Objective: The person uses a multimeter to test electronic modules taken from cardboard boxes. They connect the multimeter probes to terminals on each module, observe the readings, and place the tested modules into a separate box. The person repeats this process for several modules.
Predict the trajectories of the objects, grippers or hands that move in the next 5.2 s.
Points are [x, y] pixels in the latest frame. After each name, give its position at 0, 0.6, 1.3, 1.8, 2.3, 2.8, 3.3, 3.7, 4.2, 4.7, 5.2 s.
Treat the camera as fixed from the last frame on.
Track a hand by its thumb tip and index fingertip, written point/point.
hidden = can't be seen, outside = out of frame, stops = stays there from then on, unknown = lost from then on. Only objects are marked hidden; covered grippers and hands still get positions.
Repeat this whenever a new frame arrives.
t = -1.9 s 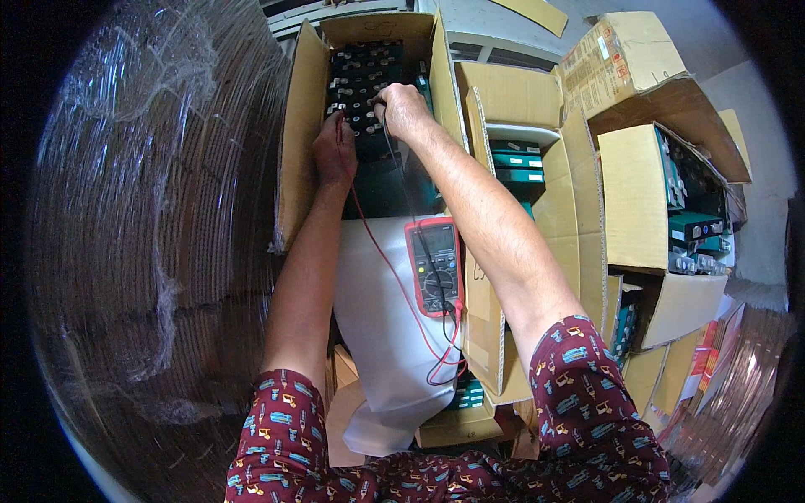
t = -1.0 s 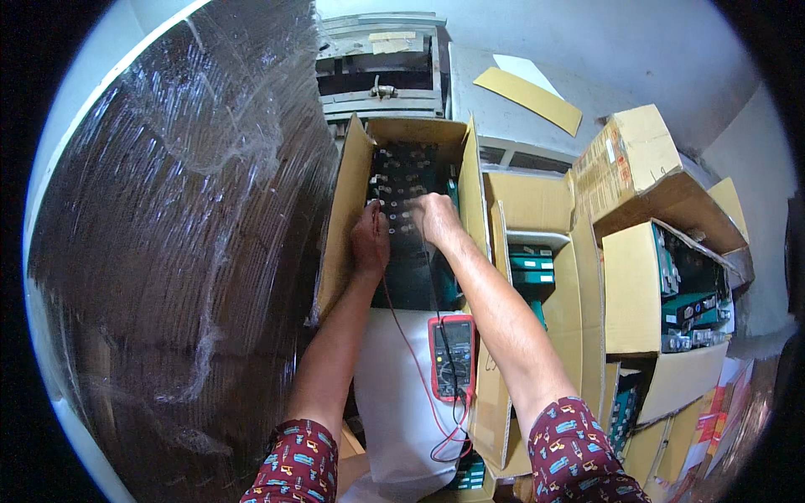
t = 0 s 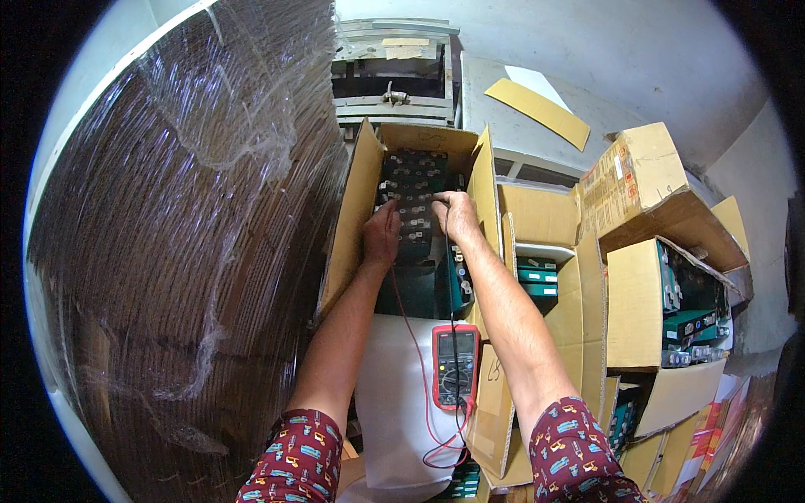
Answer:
black multimeter probe: [439, 199] [442, 200] [437, 195] [436, 198] [434, 204] [441, 190] [438, 189] [437, 191] [426, 188] [432, 186] [425, 186]
left hand: [396, 212]/[393, 199] [398, 210]/[398, 198] [395, 208]/[395, 196] [397, 208]/[396, 196] [398, 207]/[396, 196] [400, 198]/[395, 188] stops

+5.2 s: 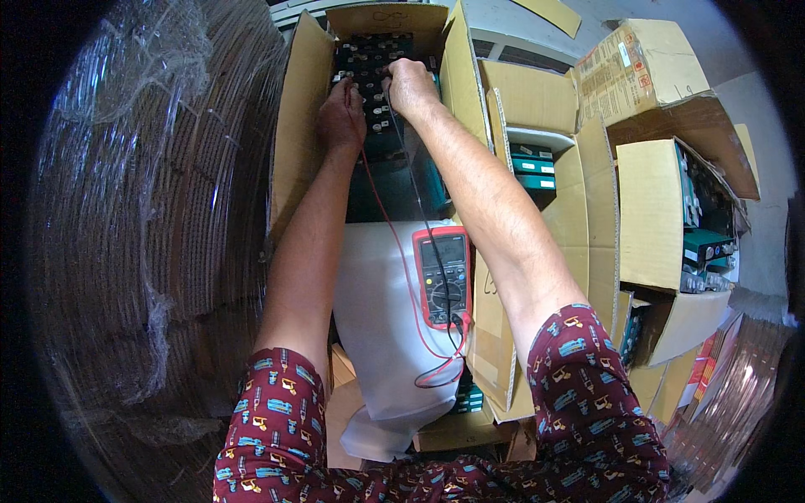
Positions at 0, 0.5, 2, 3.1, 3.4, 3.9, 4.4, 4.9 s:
red multimeter probe: [348, 93] [352, 83] [350, 79] [355, 76] stops
black multimeter probe: [386, 70] [396, 77] [402, 64] [405, 60] [404, 61] [404, 60] [397, 60] [385, 58]
left hand: [353, 87]/[349, 78] [358, 83]/[351, 70] [364, 74]/[361, 62] stops
right hand: [391, 80]/[386, 76] [401, 86]/[392, 82] [408, 67]/[406, 60] [402, 66]/[401, 61] [402, 66]/[400, 62] [404, 68]/[403, 59] [402, 69]/[398, 66] [391, 68]/[390, 62]

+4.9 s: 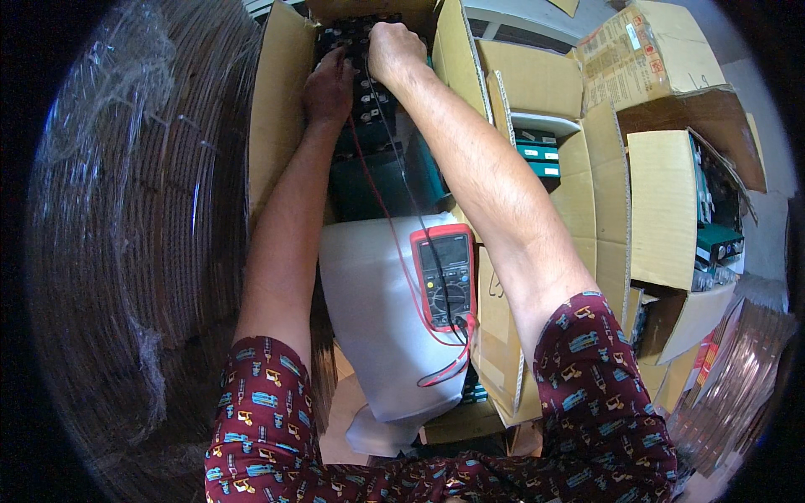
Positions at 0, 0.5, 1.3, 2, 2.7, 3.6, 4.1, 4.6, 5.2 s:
black multimeter probe: [371, 43] [366, 42] [393, 41] [371, 46] [421, 41] [423, 41] [403, 31] [404, 33] [409, 38]
left hand: [348, 62]/[343, 48] [334, 70]/[327, 53] [358, 65]/[354, 55] [351, 66]/[346, 49] [346, 69]/[343, 54] [350, 65]/[348, 52] [343, 61]/[339, 48] [343, 61]/[340, 49] [351, 69]/[349, 52]
right hand: [378, 53]/[376, 47] [370, 50]/[364, 47] [379, 48]/[379, 37] [372, 49]/[370, 38] [402, 40]/[402, 35] [404, 39]/[404, 36] [392, 34]/[392, 32] [392, 36]/[392, 35] [403, 35]/[401, 39]

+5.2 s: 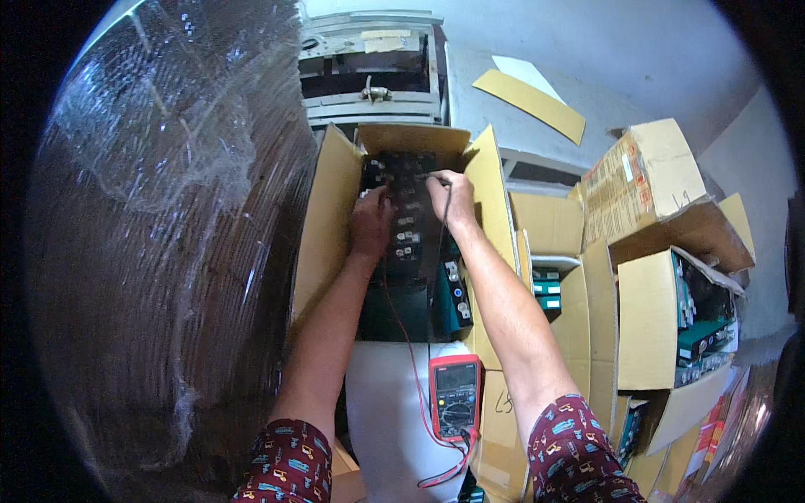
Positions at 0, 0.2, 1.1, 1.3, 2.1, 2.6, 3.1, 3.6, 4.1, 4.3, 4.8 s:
red multimeter probe: [382, 199] [376, 201] [387, 214] [384, 228] [395, 274] [364, 311] [326, 356] [311, 352] [295, 369] [321, 370] [300, 374]
black multimeter probe: [440, 180] [442, 167] [428, 190] [417, 200] [414, 212] [411, 195] hidden outside [532, 499] hidden hidden
green battery module: hidden hidden hidden hidden [401, 217] [401, 206] [706, 451] outside [526, 479] [518, 461] [503, 454]
row of green battery modules: [406, 239] [406, 239] [407, 243] [398, 257] [398, 306] [402, 304] [393, 300] stops
left hand: [388, 202]/[388, 185] [384, 200]/[383, 186] [391, 211]/[382, 187] [389, 225]/[377, 198] [402, 287]/[390, 256] [407, 289]/[395, 257] [350, 352]/[342, 334] [332, 361]/[333, 342] [329, 374]/[331, 357] [336, 373]/[339, 359] [321, 377]/[322, 361]
right hand: [435, 176]/[433, 180] [442, 159]/[443, 163] [432, 201]/[424, 191] [423, 215]/[416, 206] [415, 221]/[415, 212] [420, 201]/[421, 187] unknown

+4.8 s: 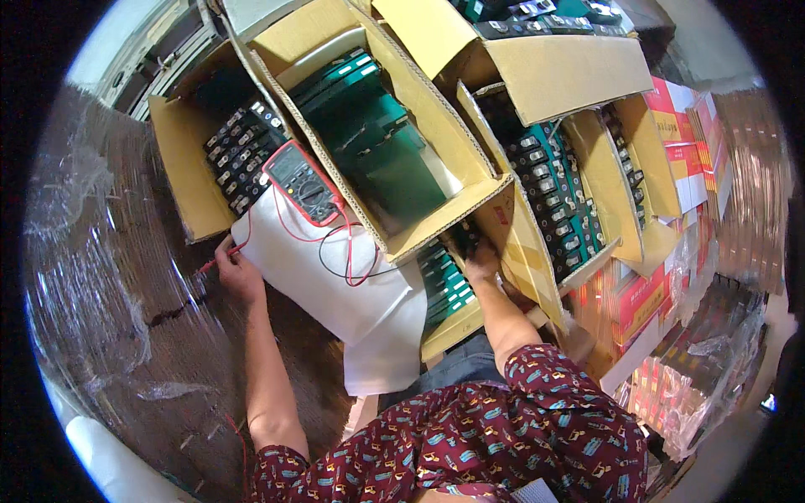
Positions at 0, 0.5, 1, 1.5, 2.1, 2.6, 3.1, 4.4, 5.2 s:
red multimeter probe: [220, 258] [223, 258] [215, 238] [214, 219] [184, 210] [68, 184] [196, 146] [184, 92] [190, 100]
black multimeter probe: hidden hidden hidden [422, 294] [270, 161] [265, 147] [239, 75] [223, 47] [211, 61]
green battery module: [465, 239] [471, 244] [477, 247] [469, 253] [450, 268] [450, 268] [450, 268] hidden hidden
left hand: [236, 249]/[229, 237] [237, 248]/[233, 237] [235, 216]/[226, 220] [233, 195]/[226, 200] [202, 186]/[197, 190] [54, 223]/[75, 165] [191, 140]/[193, 138] [185, 87]/[182, 80] [193, 95]/[196, 88]
right hand: [465, 243]/[480, 231] [475, 259]/[484, 251] [485, 259]/[493, 263] [393, 295]/[392, 278] [280, 177]/[284, 158] [263, 153]/[270, 142] [238, 75]/[239, 75] [222, 54]/[219, 48] [210, 67]/[211, 63]

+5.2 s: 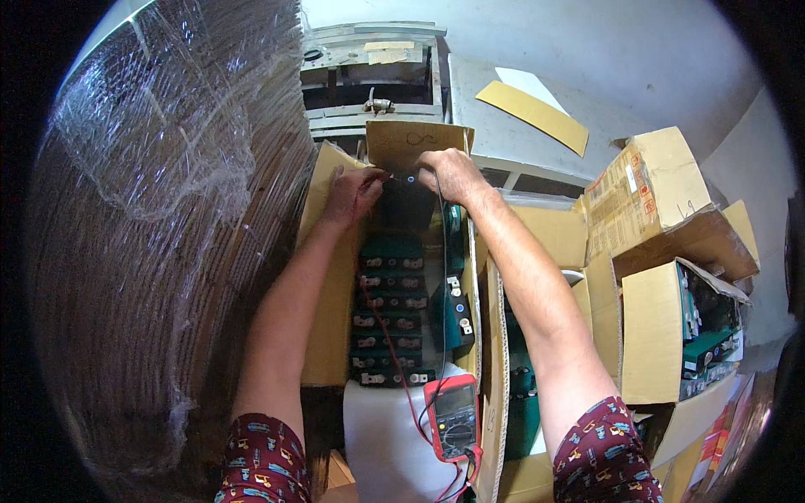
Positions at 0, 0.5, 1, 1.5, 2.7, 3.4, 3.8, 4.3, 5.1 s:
red multimeter probe: [370, 181] [363, 184] [363, 185] [361, 186] [352, 175] [350, 168] [362, 185] [412, 230] [437, 213]
black multimeter probe: [424, 167] [432, 166] [460, 170] [455, 168] hidden hidden [455, 173] [456, 164] [467, 172]
left hand: [378, 181]/[383, 174] [372, 185]/[375, 178] [372, 185]/[376, 179] [370, 184]/[374, 179] [366, 176]/[365, 164] [363, 170]/[362, 161] [368, 183]/[369, 173] [421, 223]/[424, 221] [457, 198]/[451, 181]
right hand: [420, 173]/[421, 167] [431, 173]/[427, 167] [455, 175]/[451, 170] [450, 176]/[445, 167] [449, 168]/[443, 162] [450, 165]/[439, 158] [451, 176]/[445, 172] [453, 172]/[454, 170] [472, 181]/[473, 179]

